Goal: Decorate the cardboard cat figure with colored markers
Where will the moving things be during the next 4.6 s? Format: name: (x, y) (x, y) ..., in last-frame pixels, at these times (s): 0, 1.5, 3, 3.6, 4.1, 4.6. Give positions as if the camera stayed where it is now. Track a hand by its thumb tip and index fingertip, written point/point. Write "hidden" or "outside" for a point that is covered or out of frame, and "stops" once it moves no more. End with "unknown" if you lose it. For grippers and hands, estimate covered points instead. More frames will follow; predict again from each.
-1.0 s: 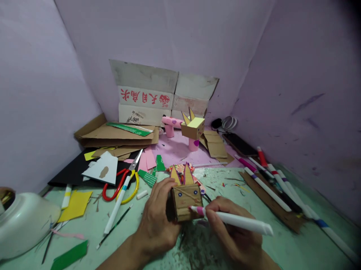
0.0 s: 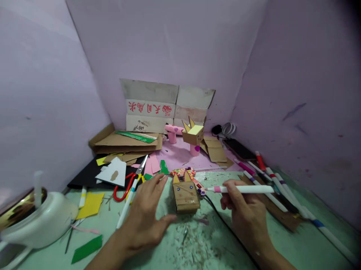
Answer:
white marker with pink band: (240, 190) (224, 193) (215, 202) outside hidden hidden
white cap of the pink marker: hidden (155, 195) (173, 217) (166, 205) (165, 209) (193, 266)
left hand: (186, 206)/(184, 176) (182, 195)/(179, 187) (199, 216)/(199, 221) (189, 202)/(190, 202) (188, 205)/(191, 205) (210, 260)/(220, 267)
right hand: (244, 180)/(241, 185) (241, 187)/(232, 188) (231, 194)/(221, 198) outside unknown

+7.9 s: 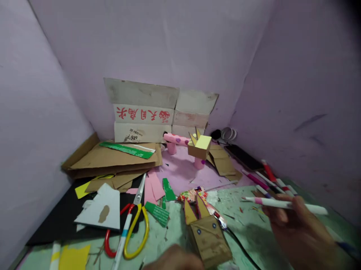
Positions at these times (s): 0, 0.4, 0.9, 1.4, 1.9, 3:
white marker with pink band: hidden (289, 217) (284, 224) outside outside outside

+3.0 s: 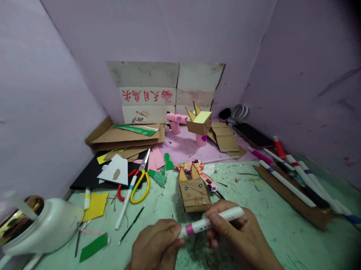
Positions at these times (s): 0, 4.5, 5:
white marker with pink band: (212, 221) hidden (310, 174)
white marker with purple bands: hidden (284, 175) (185, 255)
white cap of the purple marker: hidden (319, 197) outside
right hand: (224, 209)/(223, 220) outside/(360, 217) outside

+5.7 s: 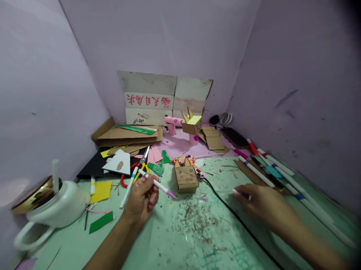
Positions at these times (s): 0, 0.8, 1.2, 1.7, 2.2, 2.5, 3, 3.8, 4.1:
cardboard cat head with blue eyes: (186, 177) (187, 180) (191, 183) (194, 186) stops
white marker with purple bands: (157, 184) (237, 161) (238, 177) (226, 179) (222, 180) (222, 180) (223, 179) (227, 177) (235, 179)
white cap of the purple marker: (236, 193) (235, 203) hidden hidden hidden hidden hidden hidden hidden
left hand: (176, 173)/(173, 180) (200, 192)/(189, 162) (205, 190)/(197, 166) (203, 189)/(198, 167) (198, 192)/(199, 166) (199, 192)/(199, 167) (198, 193)/(199, 167) (199, 191)/(199, 167) (202, 189)/(199, 167)
right hand: (251, 194)/(251, 198) (237, 158)/(238, 164) (231, 172)/(228, 175) (220, 176)/(216, 175) (217, 177)/(213, 177) (217, 178)/(212, 178) (217, 177)/(213, 178) (223, 173)/(219, 176) (230, 174)/(226, 180)

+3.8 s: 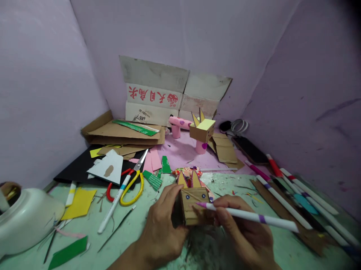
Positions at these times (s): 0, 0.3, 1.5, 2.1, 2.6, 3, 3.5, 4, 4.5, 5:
white marker with purple bands: (247, 215) (259, 220) (247, 222) (247, 222) (249, 221) (246, 223) (265, 214) (251, 215) stops
right hand: (241, 206)/(234, 210) (251, 209)/(244, 218) (238, 213)/(234, 221) (238, 214)/(234, 222) (240, 212)/(237, 223) (240, 213)/(235, 221) (256, 203)/(251, 213) (244, 206)/(239, 212) (245, 208)/(240, 214) (244, 205)/(240, 213)

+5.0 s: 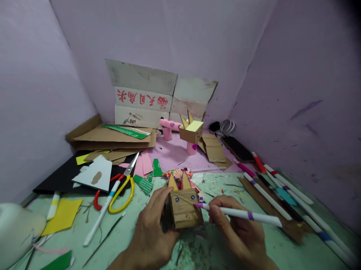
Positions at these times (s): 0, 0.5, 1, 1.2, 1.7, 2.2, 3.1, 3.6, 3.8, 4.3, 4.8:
white marker with purple bands: (237, 213) (236, 214) (238, 214) (237, 216) (240, 216) (238, 215) (238, 218) (246, 215) (245, 215) (230, 229) (231, 228)
right hand: (231, 204)/(228, 212) (232, 205)/(229, 215) (231, 206)/(228, 213) (229, 207)/(226, 214) (233, 206)/(229, 215) (231, 206)/(228, 214) (230, 207)/(227, 217) (238, 203)/(232, 213) (236, 205)/(230, 215) (219, 217)/(214, 223) (218, 215)/(213, 220)

